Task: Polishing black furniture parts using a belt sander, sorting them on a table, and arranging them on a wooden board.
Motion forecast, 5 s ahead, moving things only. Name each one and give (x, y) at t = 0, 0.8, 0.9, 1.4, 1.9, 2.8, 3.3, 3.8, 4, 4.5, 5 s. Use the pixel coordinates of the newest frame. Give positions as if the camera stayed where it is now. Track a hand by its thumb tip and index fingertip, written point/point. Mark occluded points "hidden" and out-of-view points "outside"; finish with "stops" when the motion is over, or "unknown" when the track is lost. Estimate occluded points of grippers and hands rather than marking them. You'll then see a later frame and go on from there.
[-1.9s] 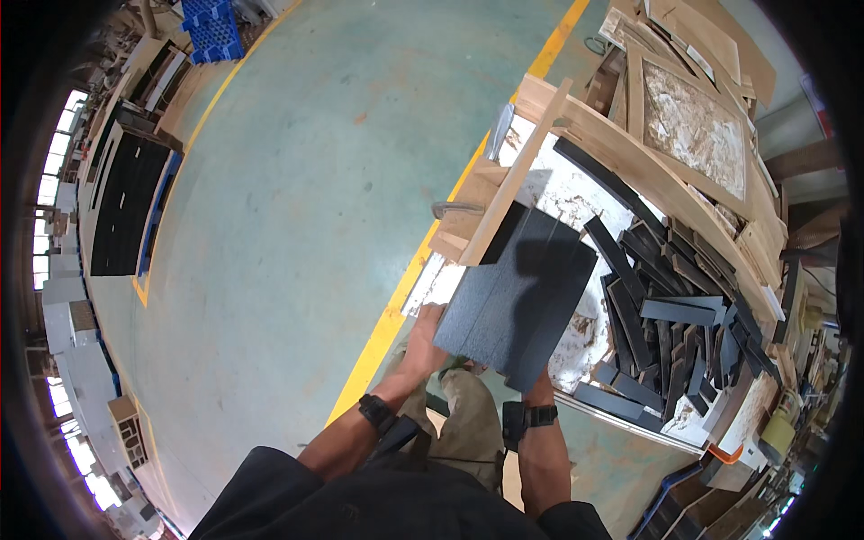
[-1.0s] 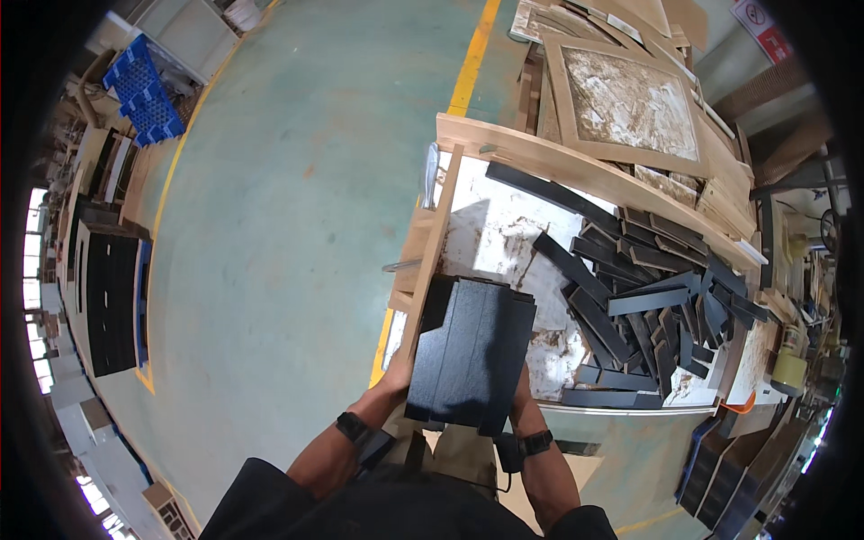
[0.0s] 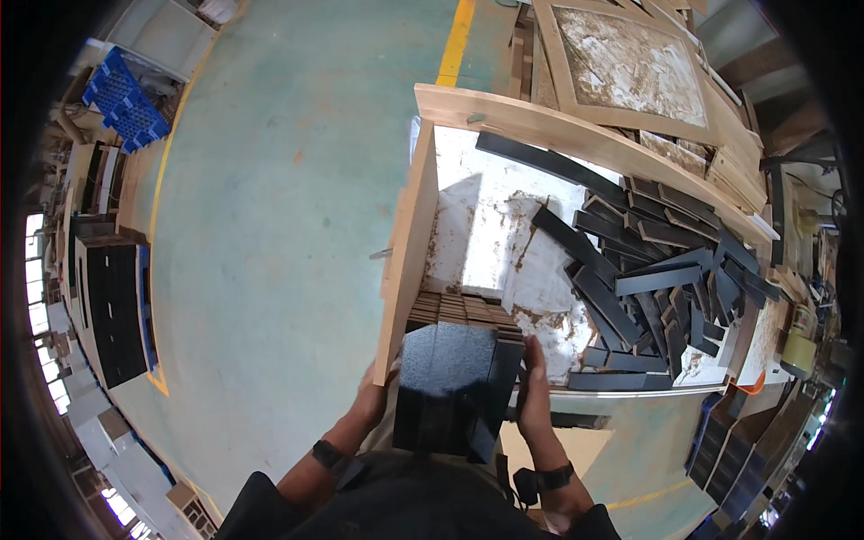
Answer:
stack of black strips: (456, 382) (449, 377) (451, 378) (456, 380) (456, 380) (458, 371) (438, 357) (434, 353) (443, 353) (475, 357) (473, 370)
left hand: (383, 358)/(399, 350) (440, 409)/(467, 392) (439, 403)/(466, 383) (429, 402)/(451, 376) (417, 427)/(437, 396) (400, 407)/(395, 352) (401, 364)/(407, 338) (381, 346)/(398, 336) (383, 326)/(414, 326) (417, 309)/(437, 314) (434, 329)/(445, 325)
right hand: (537, 363)/(523, 342) (497, 277)/(472, 272) (495, 282)/(471, 274) (498, 277)/(470, 272) (492, 305)/(465, 294) (521, 388)/(513, 369) (492, 391)/(496, 360) (494, 375)/(493, 349) (522, 352)/(515, 332) (504, 345)/(494, 333) (497, 359)/(489, 355)

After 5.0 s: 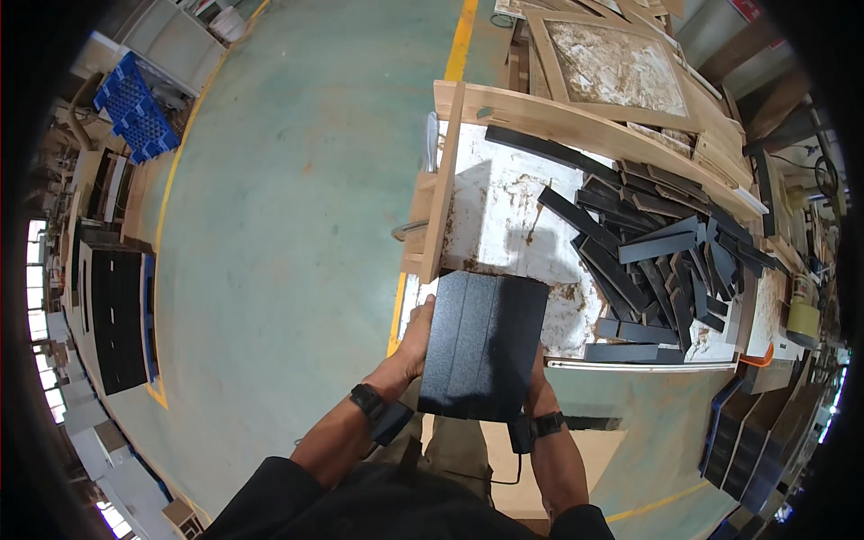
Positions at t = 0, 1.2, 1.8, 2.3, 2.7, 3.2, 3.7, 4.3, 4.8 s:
stack of black strips: (483, 346) (482, 379) (496, 371) (502, 367) (508, 365) (505, 376) (497, 401) (468, 442) (405, 508)
left hand: (442, 305)/(453, 306) (436, 368)/(434, 355) (439, 339)/(448, 340) (440, 358)/(452, 365) (454, 333)/(470, 338) (456, 341)/(472, 345) (485, 371)/(486, 370) (487, 439)/(481, 436) (426, 511)/(421, 505)
right hand: (506, 331)/(499, 328) (516, 388)/(499, 391) (521, 377)/(504, 379) (523, 385)/(507, 387) (531, 379)/(515, 379) (534, 377)/(518, 377) (520, 410)/(506, 401) (472, 462)/(473, 446) (402, 515)/(409, 508)

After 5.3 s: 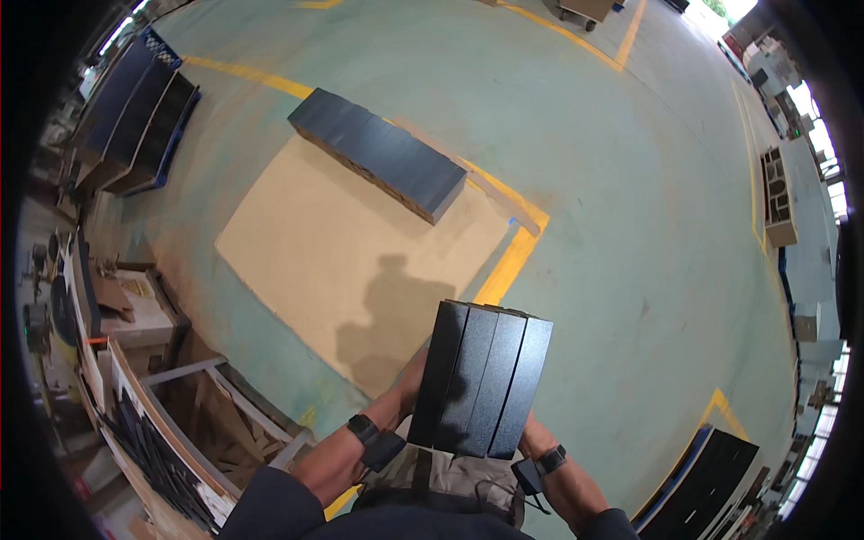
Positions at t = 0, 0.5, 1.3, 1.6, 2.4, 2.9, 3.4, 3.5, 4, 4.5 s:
stack of black strips: (481, 379) (502, 298) (484, 258) (485, 260) (480, 253) (478, 258) (478, 256) stops
left hand: (444, 353)/(456, 360) (474, 251)/(486, 264) (459, 231)/(466, 243) (462, 240)/(469, 250) (452, 237)/(456, 245) (444, 241)/(448, 251) (440, 242)/(443, 250) (439, 241)/(441, 246) (439, 237)/(439, 245) (439, 223)/(444, 237)
right hand: (511, 379)/(497, 375) (519, 306)/(507, 304) unknown

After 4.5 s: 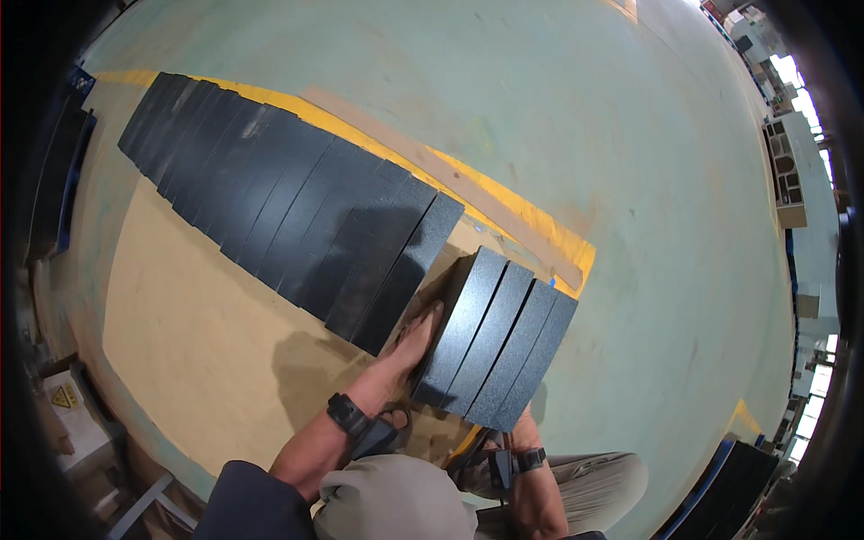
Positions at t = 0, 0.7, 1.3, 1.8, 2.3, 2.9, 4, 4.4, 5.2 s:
stack of black strips: (495, 340) (492, 333) (488, 327) (467, 313) (463, 304) (472, 292) stops
left hand: (434, 302)/(444, 314) (388, 357)/(392, 347) (397, 358)/(402, 351) (391, 341)/(398, 336) (377, 345)/(379, 331) (404, 340)/(404, 333) (400, 390)/(414, 377) (448, 404)/(464, 390) (451, 397)/(465, 382)
right hand: (520, 367)/(498, 361) (508, 369)/(497, 361) (488, 390)/(480, 381) (476, 360)/(466, 352) (569, 270)/(555, 257) (455, 197)/(456, 226) (512, 174)/(501, 195) (517, 355)/(512, 356) (501, 340)/(496, 329)

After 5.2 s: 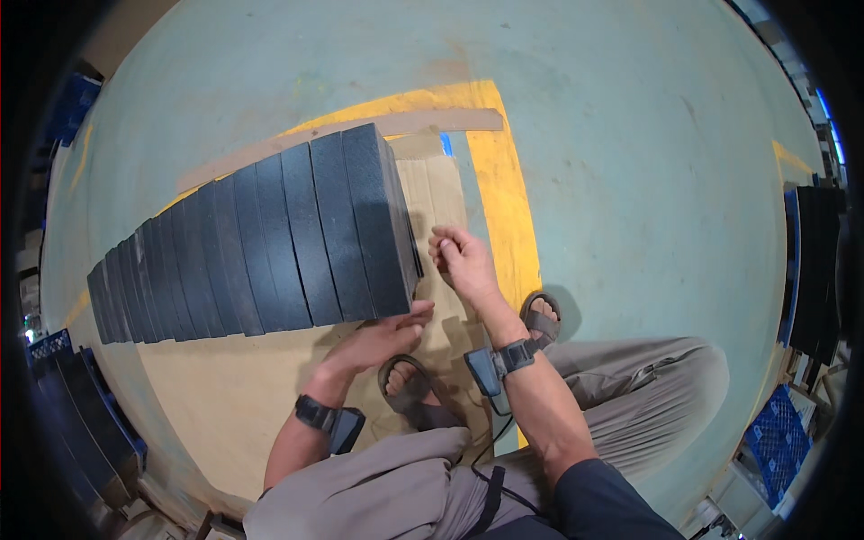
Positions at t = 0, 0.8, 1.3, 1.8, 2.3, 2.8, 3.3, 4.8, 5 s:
stack of black strips: (331, 229) (330, 238) (330, 246) (341, 225) (348, 214) (344, 228) (371, 160) stops
left hand: (418, 331)/(430, 307) (424, 306)/(433, 300) (408, 347)/(421, 345) (404, 324)/(422, 325) (404, 355)/(417, 348) (392, 360)/(402, 342) outside/(433, 537) outside outside
right hand: (443, 241)/(433, 235) (410, 217)/(412, 189) (404, 219)/(405, 184) (420, 204)/(402, 171) (422, 234)/(425, 177) (407, 227)/(410, 188) (792, 100)/(733, 78) outside outside

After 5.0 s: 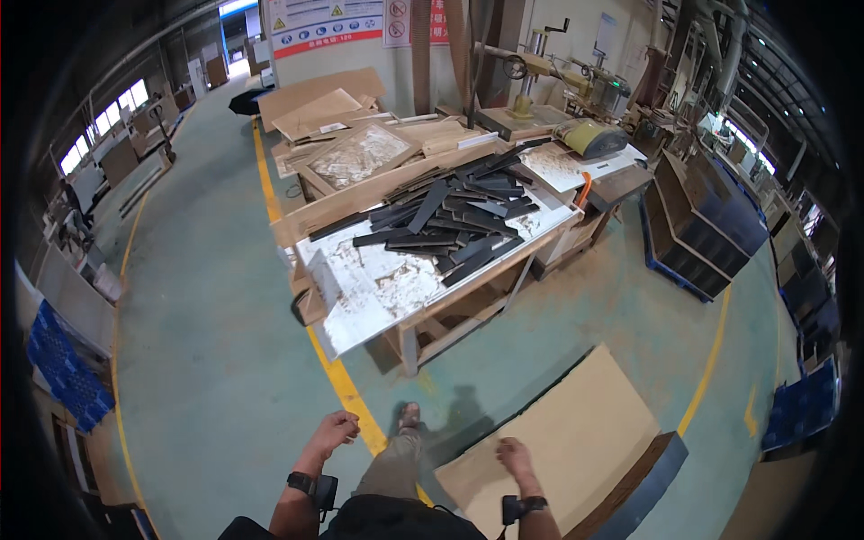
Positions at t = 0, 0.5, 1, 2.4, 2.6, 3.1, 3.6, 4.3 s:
black strip: (420, 239) (420, 239) (414, 252) (359, 278) (335, 290) (322, 292) (321, 290) hidden
black strip: (382, 236) (382, 236) (382, 236) (382, 236) (382, 236) (374, 240) (336, 283) (322, 291)
black strip: (333, 227) (333, 227) (333, 227) (333, 227) (333, 227) (333, 227) (333, 227) (329, 252)
left hand: (355, 422)/(357, 423) (415, 323)/(418, 324) (422, 281)/(424, 284) (358, 289)/(354, 298) (350, 324)/(345, 332) (346, 321)/(351, 329) (354, 325)/(355, 329) (344, 315)/(354, 326)
right hand: (502, 447)/(499, 445) (470, 324)/(470, 312) (441, 267)/(434, 252) (370, 293)/(376, 293) (340, 299)/(348, 301) (378, 251)/(375, 243) (329, 283)/(341, 277) (339, 265)/(343, 257)

